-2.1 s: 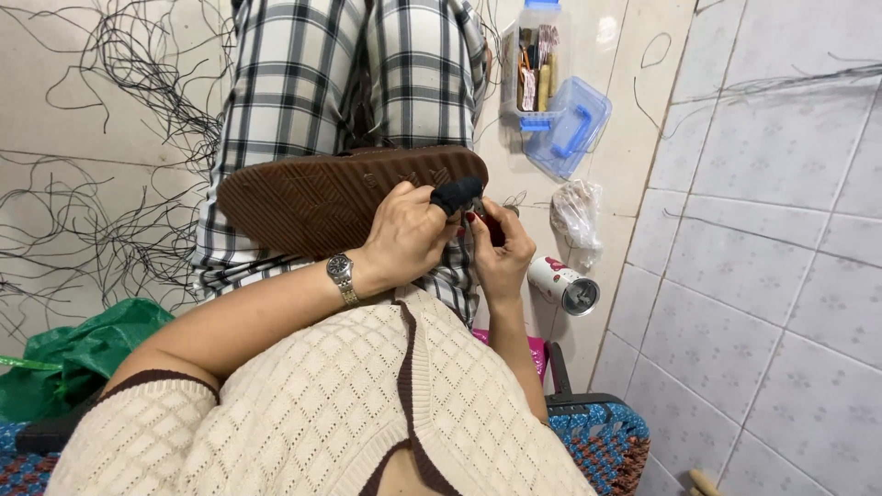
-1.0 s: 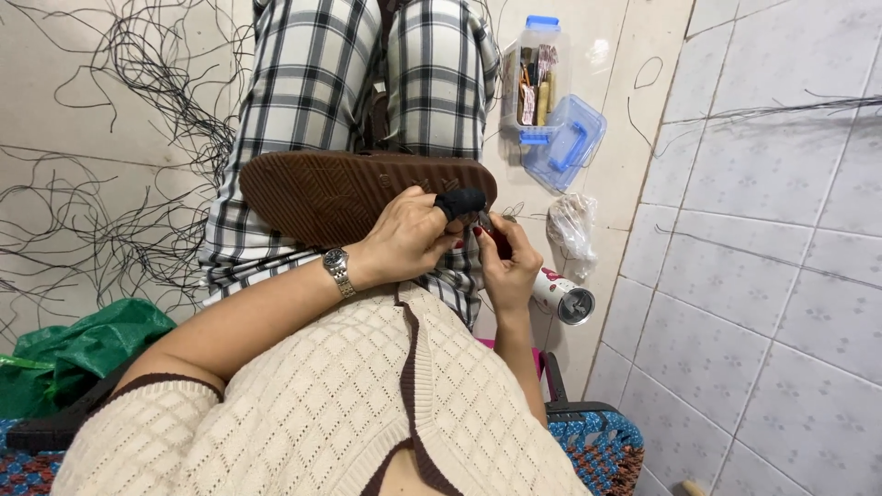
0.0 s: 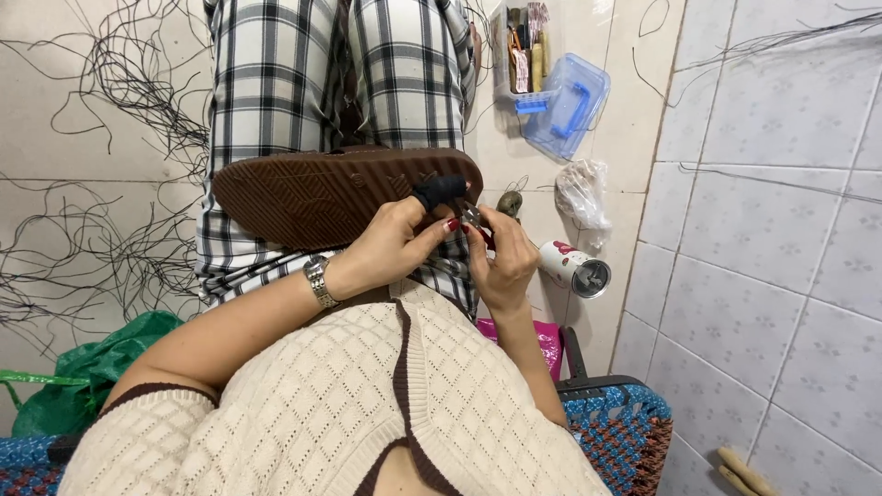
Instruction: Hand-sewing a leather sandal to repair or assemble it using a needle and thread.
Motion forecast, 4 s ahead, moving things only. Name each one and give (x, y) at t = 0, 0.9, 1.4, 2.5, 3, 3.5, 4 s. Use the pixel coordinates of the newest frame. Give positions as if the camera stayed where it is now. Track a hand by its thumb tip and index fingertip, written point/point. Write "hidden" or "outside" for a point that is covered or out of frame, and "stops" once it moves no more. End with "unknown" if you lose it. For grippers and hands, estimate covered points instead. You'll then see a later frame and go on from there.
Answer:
brown slide sandal: (342, 197) (337, 195) (336, 198) (340, 169) (331, 141) stops
red thread snips: (477, 223) (479, 211) (515, 215) (507, 187) (473, 169) (458, 163) (451, 167)
left hand: (451, 226)/(446, 233) (443, 231)/(450, 218) (399, 299)/(383, 289) (359, 120)/(346, 70) (431, 165)/(407, 139) (397, 147)/(398, 149) (408, 173)/(378, 191)
right hand: (467, 223)/(481, 205) (463, 208)/(470, 197) (518, 210)/(525, 178) (485, 196)/(477, 167) (474, 180)/(479, 143) (450, 165)/(464, 132) (444, 166)/(454, 134)

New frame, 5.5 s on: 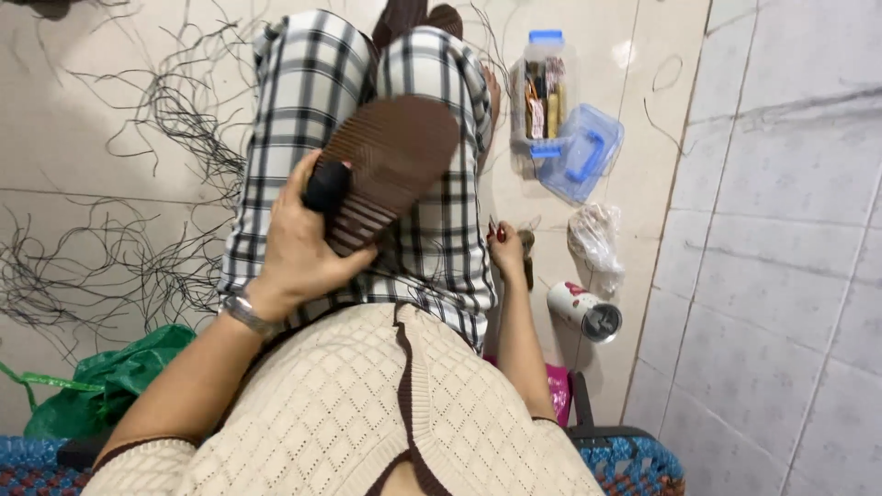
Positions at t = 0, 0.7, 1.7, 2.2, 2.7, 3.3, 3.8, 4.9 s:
brown slide sandal: (382, 168) (322, 187) (263, 108) (212, 25) (125, 136) stops
brown slide sandal: hidden hidden hidden outside (339, 57) outside outside (388, 149)
red thread snips: (496, 230) (492, 202) stops
wooden-handled sewing awl: hidden (526, 261) hidden hidden hidden (582, 184) (578, 204) (523, 268)
left hand: (369, 249)/(335, 157) (216, 210)/(273, 199) (195, 130)/(199, 128) outside (377, 74)/(367, 71) (379, 2)/outside outside (430, 195)/(430, 181)
right hand: (492, 236)/(502, 222) (515, 270)/(535, 256) (526, 265)/(535, 262) (542, 282)/(546, 281) (534, 248)/(529, 246) (566, 172)/(571, 160) (556, 187)/(562, 174) (504, 246)/(502, 253)

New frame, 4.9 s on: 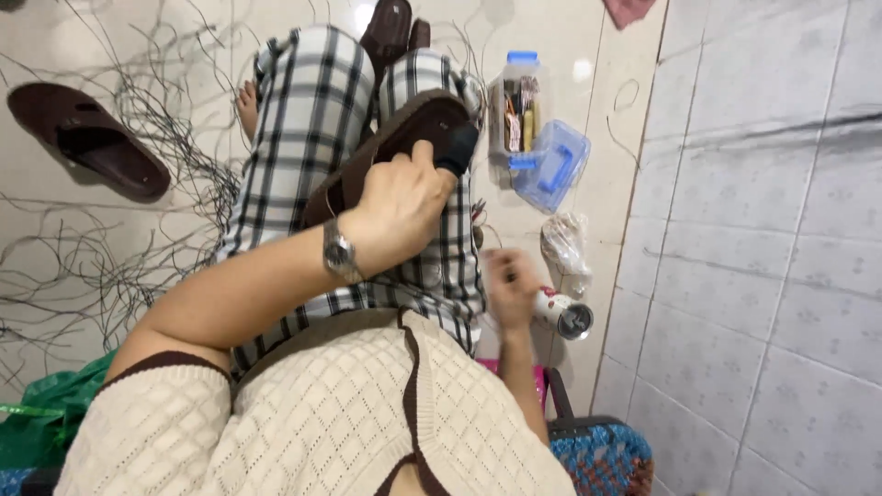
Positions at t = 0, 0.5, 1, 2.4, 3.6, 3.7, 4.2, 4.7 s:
brown slide sandal: (386, 154) (424, 203) (398, 198) (366, 186) (369, 210) (369, 211) (369, 208) (365, 203)
wooden-handled sewing awl: (509, 273) (519, 214) (455, 127) (429, 200) (431, 202) (431, 202) (443, 206) (418, 190)
dark sewing thread: hidden hidden hidden (359, 179) (373, 199) stops
left hand: (426, 200)/(427, 187) (407, 224)/(390, 214) (398, 168)/(394, 175) (113, 132)/(72, 145) (406, 144)/(393, 123) (403, 143)/(396, 122) (407, 143)/(395, 126) (402, 112)/(388, 112)
right hand: (491, 252)/(488, 259) (510, 202)/(514, 159) (420, 120)/(431, 93) (428, 210)/(403, 175) (437, 221)/(406, 179) (437, 221)/(403, 180) (439, 221)/(410, 176) (428, 211)/(398, 169)

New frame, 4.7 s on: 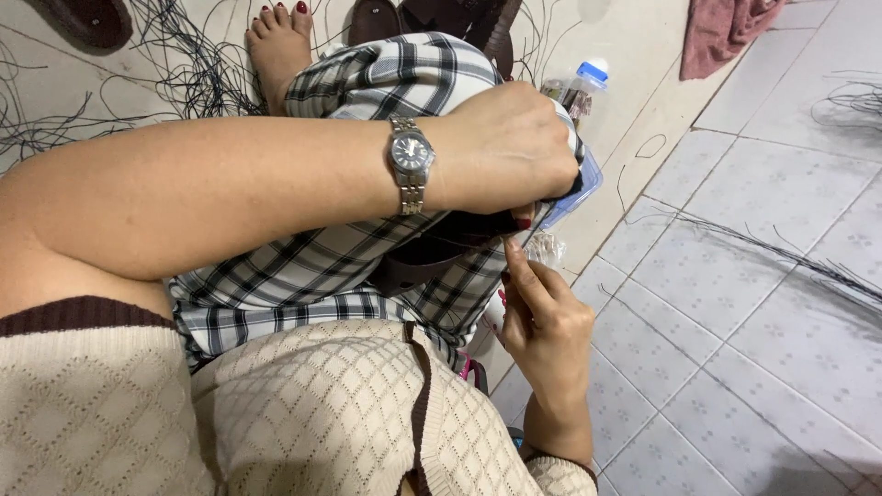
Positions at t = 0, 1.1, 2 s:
brown slide sandal: (446, 245) (469, 240) (469, 240)
dark sewing thread: (462, 240) (454, 249) (480, 276)
left hand: (537, 181)/(523, 174) (345, 155)/(335, 162) (473, 292)/(506, 268)
right hand: (514, 287)/(510, 243) (511, 278)/(518, 264) (506, 278)/(513, 266)

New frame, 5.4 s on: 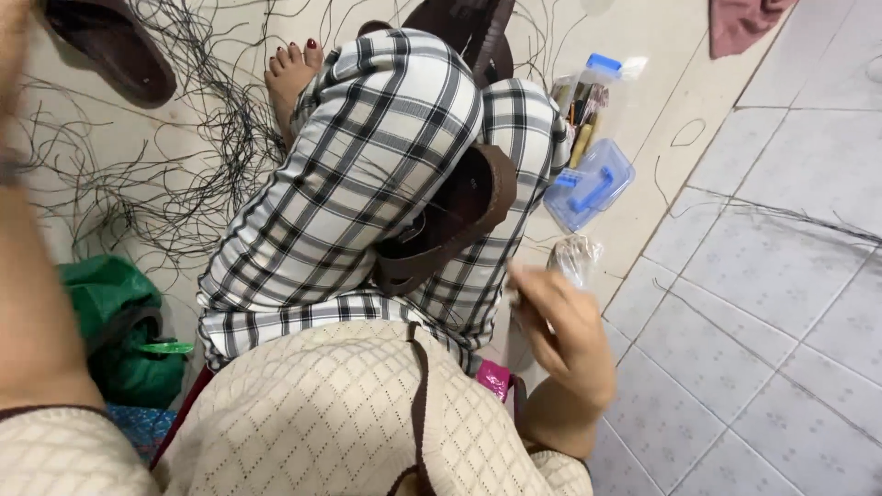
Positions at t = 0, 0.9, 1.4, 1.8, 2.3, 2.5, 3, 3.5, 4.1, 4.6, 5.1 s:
brown slide sandal: (446, 220) (434, 238) (428, 240) (454, 190) stops
wooden-handled sewing awl: (521, 287) (511, 261) (507, 257) (498, 248) (495, 245) (493, 245) (500, 261) (552, 282) (550, 243) (517, 280) (763, 350)
dark sewing thread: (444, 211) (454, 224) (465, 221) (476, 218) (472, 211) (471, 232) (468, 247) hidden hidden (458, 250) (464, 213)
left hand: outside/(78, 8) (498, 181)/(486, 163) (498, 180)/(483, 166) (434, 236)/(415, 235) (444, 248)/(419, 240) (433, 272)/(447, 245) (436, 260)/(446, 243) (448, 221)/(459, 207) (437, 206)/(427, 224) (422, 246)/(404, 258) unknown
right hand: (521, 310)/(505, 275) (508, 282)/(497, 228) (510, 281)/(499, 236) (498, 260)/(499, 230) (494, 248)/(494, 231) (499, 249)/(499, 229) (515, 273)/(492, 242) (504, 278)/(512, 269) (524, 238)/(528, 239) (476, 271)/(474, 246) (842, 365)/(851, 355)

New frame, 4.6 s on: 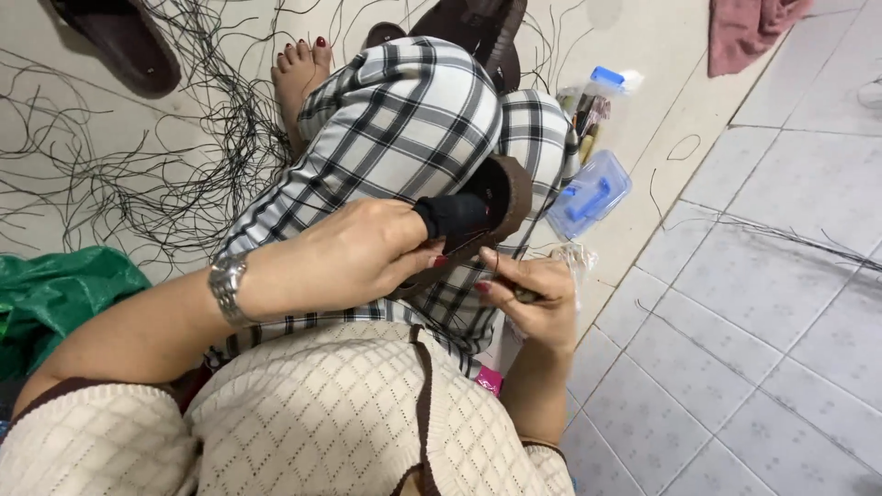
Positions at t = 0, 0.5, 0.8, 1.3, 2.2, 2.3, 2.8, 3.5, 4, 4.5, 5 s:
brown slide sandal: (475, 223) (475, 223) (475, 223) (475, 223) (475, 223) (475, 223) (475, 223) (443, 235) (448, 226) (483, 210) (483, 210)
wooden-handled sewing awl: (521, 291) (750, 366) (557, 271) (534, 254) (524, 256) (523, 256) (517, 258) (510, 265) (502, 255) (502, 256) (507, 271)
dark sewing thread: (464, 259) (463, 220) (471, 220) (494, 222) (460, 273) (460, 260) (461, 218) (451, 226) (451, 226) (481, 233) (483, 249)
right hand: (480, 280)/(480, 255) (825, 383)/(833, 375) (538, 248)/(562, 219) (501, 228)/(503, 237) (464, 320)/(453, 300) (469, 378)/(436, 342) (521, 263)/(509, 230) (507, 289)/(502, 241) (497, 265)/(499, 232) (502, 264)/(508, 242) (516, 282)/(509, 248)

